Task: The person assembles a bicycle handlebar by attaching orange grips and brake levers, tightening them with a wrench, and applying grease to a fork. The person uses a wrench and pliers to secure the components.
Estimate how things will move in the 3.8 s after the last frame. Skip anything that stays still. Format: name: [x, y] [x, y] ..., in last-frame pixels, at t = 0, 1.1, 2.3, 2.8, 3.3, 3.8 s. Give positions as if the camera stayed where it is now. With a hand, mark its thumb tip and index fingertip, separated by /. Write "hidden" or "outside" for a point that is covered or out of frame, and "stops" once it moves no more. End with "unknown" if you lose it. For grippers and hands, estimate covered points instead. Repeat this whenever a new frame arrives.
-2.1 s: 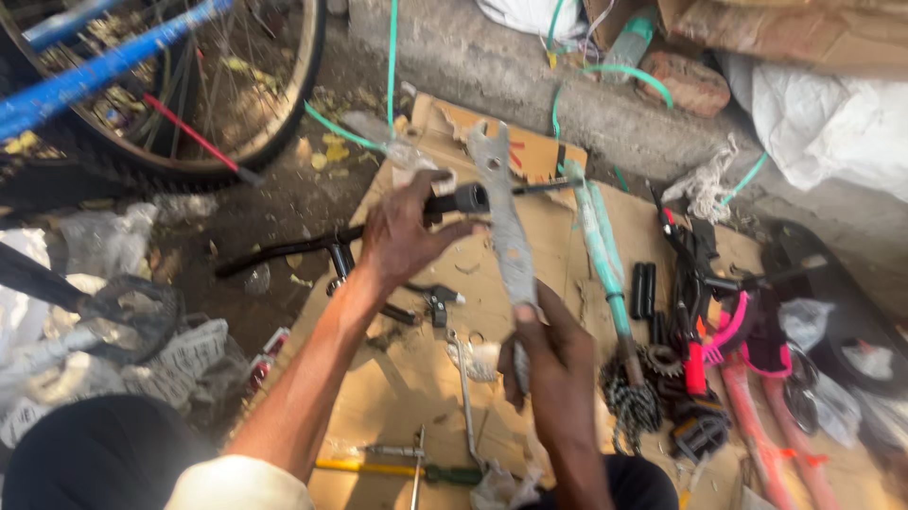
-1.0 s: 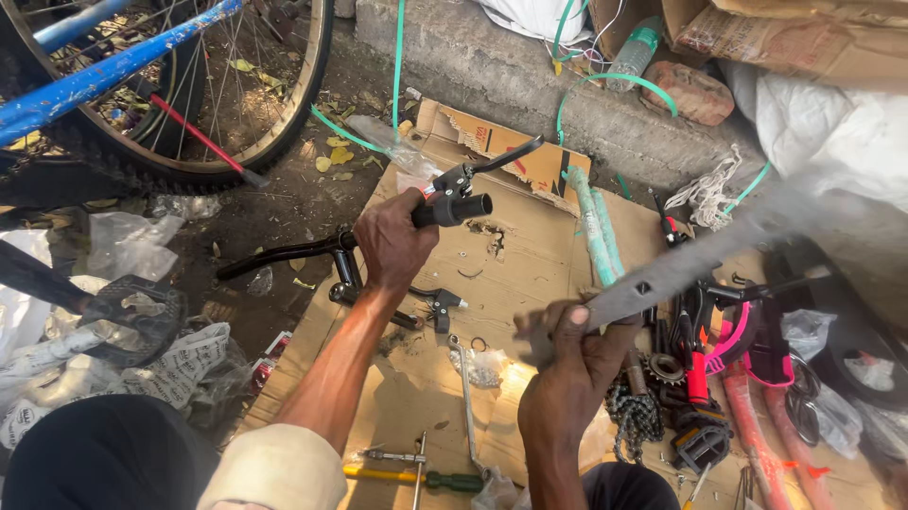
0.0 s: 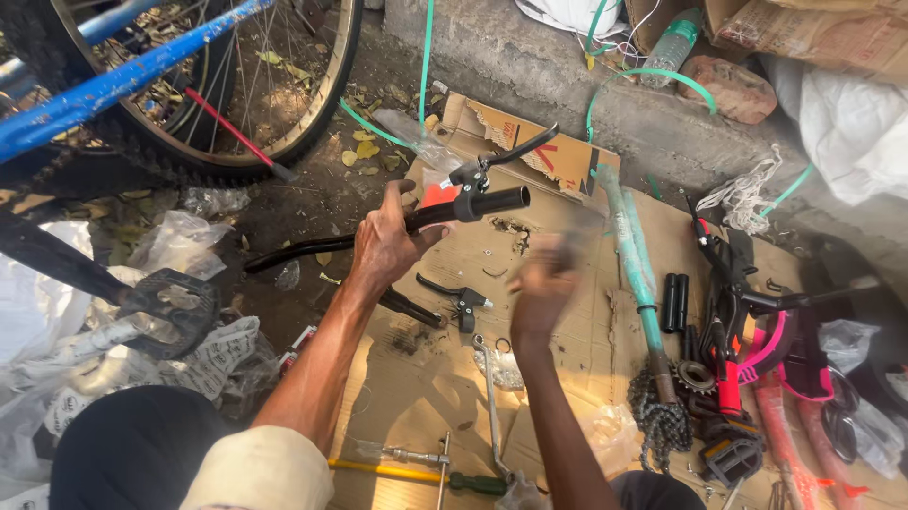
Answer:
black bicycle handlebar: [363, 238] [366, 241] [365, 243] [376, 246] [371, 262] [365, 256]
large flat steel wrench: [575, 234] [449, 238] [464, 412] stops
black brake lever: [480, 167] [425, 184] [424, 189] [417, 201] stops
orange rubber grip: [440, 195] [440, 195] [440, 195] [561, 344] [563, 289] [535, 294]
orange rubber grip: [437, 203] [437, 203] [437, 203] [543, 350] [542, 301] [520, 307]
small clear plastic bag: [440, 187] [440, 187] [440, 187] [556, 346] [551, 303] [522, 304]
left hand: [446, 230]/[409, 182] [432, 223]/[403, 188] [434, 231]/[406, 181] [521, 237]/[530, 206] [535, 288]/[520, 250] [523, 258]/[519, 247]
right hand: [540, 235]/[538, 248] [464, 269]/[479, 269] [459, 250]/[459, 242] [592, 309]/[552, 303] [601, 242]/[585, 241] [582, 247]/[564, 248]

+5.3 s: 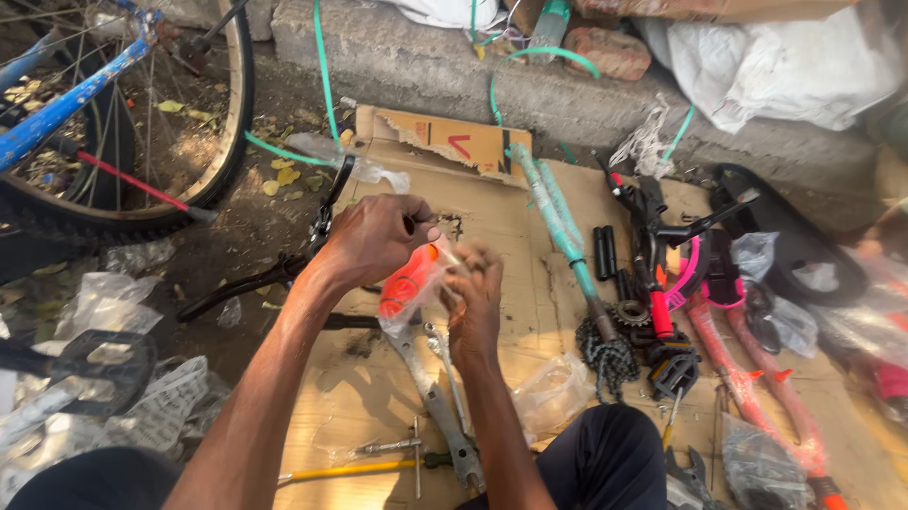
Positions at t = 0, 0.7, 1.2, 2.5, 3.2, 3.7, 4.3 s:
orange rubber grip: [411, 278] [449, 258] [467, 326] [436, 371] [436, 371] [436, 371] [464, 333]
orange rubber grip: [400, 290] [429, 271] [443, 344] [481, 368] [434, 384] [345, 342] [345, 342]
small clear plastic bag: [413, 285] [438, 269] [454, 330] [489, 362] [488, 364] [453, 221] [359, 179]
left hand: [437, 233]/[426, 230] [435, 230]/[424, 227] [447, 226]/[424, 220] [445, 213]/[421, 214] [447, 215]/[421, 216] [447, 200]/[410, 219] [400, 232]/[384, 232]
right hand: [455, 280]/[469, 252] [487, 255]/[443, 240] [470, 349]/[467, 302] [490, 324]/[489, 326] [488, 342]/[484, 327] [507, 290]/[505, 275] [473, 343]/[474, 326]

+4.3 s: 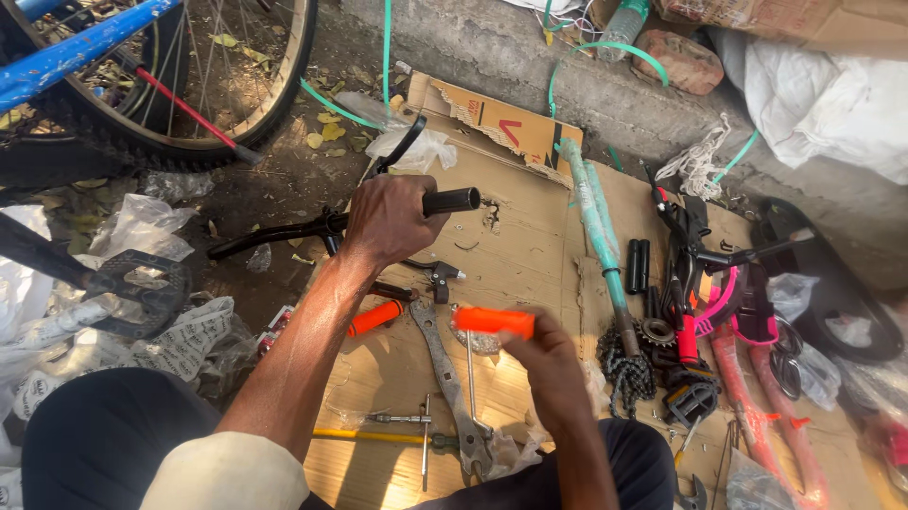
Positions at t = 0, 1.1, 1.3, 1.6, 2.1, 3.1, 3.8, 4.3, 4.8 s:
large flat steel wrench: [450, 385] [450, 385] [450, 385] [450, 385] [450, 385] [450, 385] [449, 371] [540, 372] [736, 257]
black brake lever: [386, 160] [391, 164] [392, 163] [391, 165] [389, 166] [393, 165] [409, 139] [391, 154] [391, 154]
orange rubber grip: [495, 322] [515, 194] [513, 192] [510, 199] [512, 193] [517, 194] [513, 182] [505, 169] [506, 165]
left hand: [447, 208]/[430, 205] [459, 194]/[439, 214] [459, 194]/[439, 219] [459, 195]/[437, 220] [464, 195]/[443, 214] [463, 198]/[455, 203] [445, 184]/[434, 176] [403, 185]/[376, 145] [402, 189]/[382, 150]
right hand: [501, 334]/[504, 317] [488, 205]/[495, 209] [486, 216]/[505, 209] [503, 228]/[498, 179] [481, 216]/[495, 203] [455, 222]/[517, 214] [442, 410]/[471, 387] [522, 381]/[533, 353] [624, 257]/[626, 253]

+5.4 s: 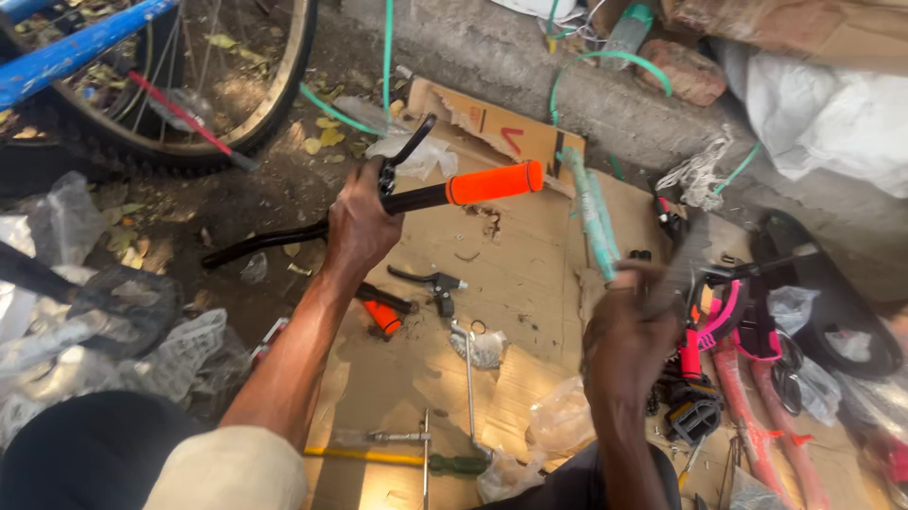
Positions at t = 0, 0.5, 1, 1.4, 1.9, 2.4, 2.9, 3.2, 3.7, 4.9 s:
black bicycle handlebar: [332, 227] [331, 226] [331, 227] [327, 228] [328, 227] [386, 259] [450, 273] [440, 292] [434, 284] [441, 258]
large flat steel wrench: [681, 262] [596, 264] [615, 251] [548, 264] [524, 250] [458, 394] [475, 407] stops
black brake lever: [394, 163] [392, 163] [394, 163] [392, 163] [391, 164] [440, 166] [438, 169] [452, 178] [420, 144] [400, 133]
orange rubber grip: [494, 183] [478, 184] [460, 185] [459, 182] [456, 182] [534, 169] [501, 140] [486, 134] [462, 129] [450, 122]
left hand: [402, 204]/[381, 157] [393, 207]/[379, 158] [388, 197]/[380, 163] [383, 205]/[379, 165] [383, 193]/[377, 157] [471, 243]/[420, 158] [463, 176]/[457, 196] [477, 194]/[459, 204] [458, 153]/[434, 174] [428, 124]/[424, 142]
right hand: [610, 281]/[607, 267] [573, 270]/[580, 266] [552, 272]/[559, 269] [534, 323]/[532, 321] [526, 312]/[530, 314] [452, 417]/[474, 386] [451, 415]/[414, 423] [430, 425]/[425, 431] [421, 454]/[429, 436] [477, 417]/[470, 413]

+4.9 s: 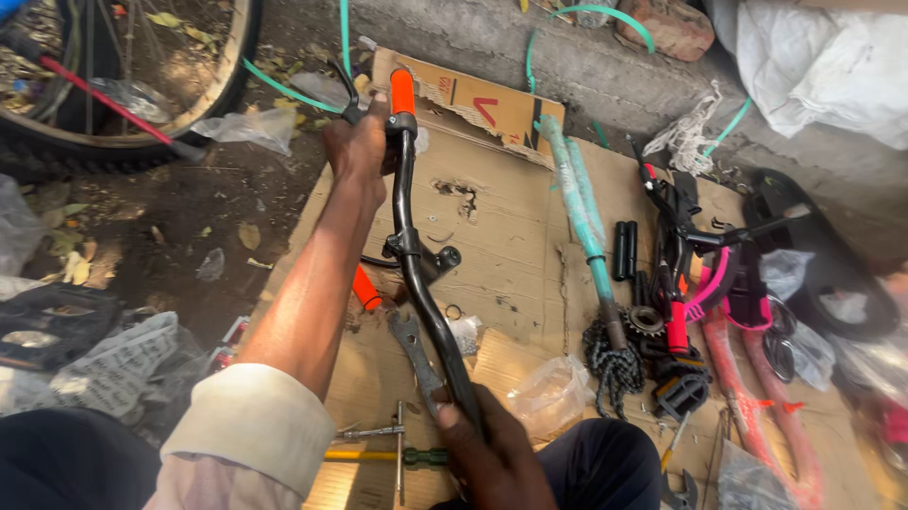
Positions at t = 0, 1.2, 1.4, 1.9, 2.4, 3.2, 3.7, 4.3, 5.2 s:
black bicycle handlebar: [404, 244] [399, 212] [406, 214] [420, 212] [427, 207] [405, 192] [412, 202] [424, 211] [414, 202]
large flat steel wrench: [433, 390] [433, 390] [433, 390] [433, 390] [433, 390] [433, 390] [433, 390] [458, 399] [487, 188]
black brake lever: [355, 111] [340, 153] [343, 154] [355, 154] [378, 158] [359, 157] [368, 155] [377, 159] [368, 155]
black brake lever: [414, 271] [414, 271] [448, 279] [504, 257] [554, 145] [519, 150] [501, 177] [526, 201] [521, 199]
left hand: [385, 98]/[383, 119] [397, 132]/[401, 183] [404, 132]/[408, 188] [420, 140]/[418, 193] [466, 149]/[465, 183] [487, 231]/[483, 154] [495, 221]/[487, 155] [508, 247]/[509, 170] [496, 224]/[484, 171]
right hand: [444, 411]/[441, 405] [438, 273]/[440, 255] [448, 280]/[455, 270] [517, 281]/[515, 253] [556, 129]/[570, 106] [497, 117]/[529, 132] [452, 363]/[472, 350] [465, 425]/[470, 419] [511, 298]/[501, 296]

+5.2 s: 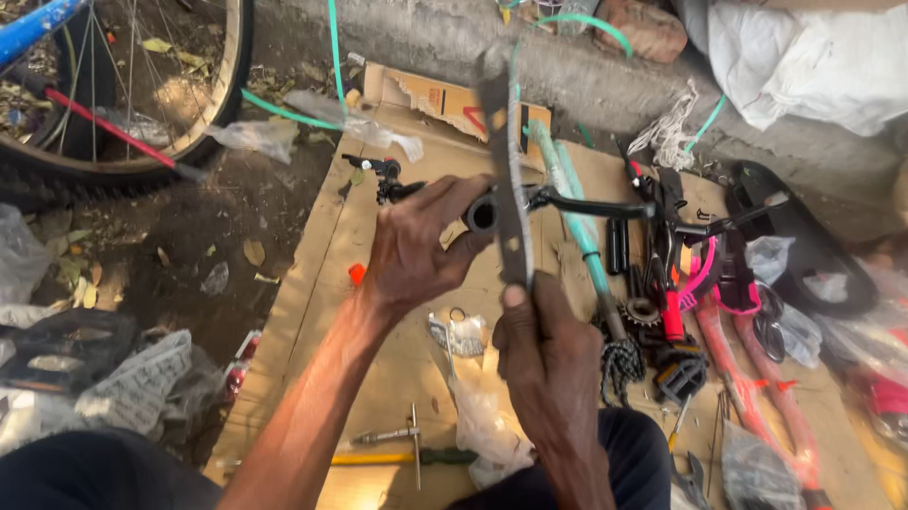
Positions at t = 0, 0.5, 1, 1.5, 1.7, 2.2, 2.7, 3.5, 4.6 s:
black bicycle handlebar: [423, 210] [417, 208] [411, 199] [424, 198] [421, 198] [419, 200] [415, 199] [429, 205] [463, 267]
large flat steel wrench: [509, 191] [509, 203] [495, 215] [516, 233] [540, 235] [508, 228] [474, 209] [618, 282] [414, 450]
black brake lever: [377, 167] [375, 168] [367, 166] [374, 166] [374, 164] [372, 165] [370, 163] [375, 161] [357, 232]
black brake lever: [532, 200] [507, 193] [509, 183] [535, 200] [528, 199] [521, 205] [494, 205] [499, 213] [504, 271]
left hand: [500, 225]/[487, 176] [489, 221]/[477, 169] [435, 200]/[440, 169] [477, 204]/[464, 191] [465, 202]/[457, 192] [453, 197]/[449, 179] [479, 222]/[440, 142] [487, 230]/[442, 157] [536, 289]/[524, 258]
right hand: [519, 294]/[509, 293] [515, 299]/[505, 310] [497, 310]/[512, 286] [497, 312]/[515, 299] [533, 328]/[532, 326] [506, 312]/[511, 313] [463, 280]/[474, 273] [477, 293]/[481, 290] [423, 440]/[426, 432]

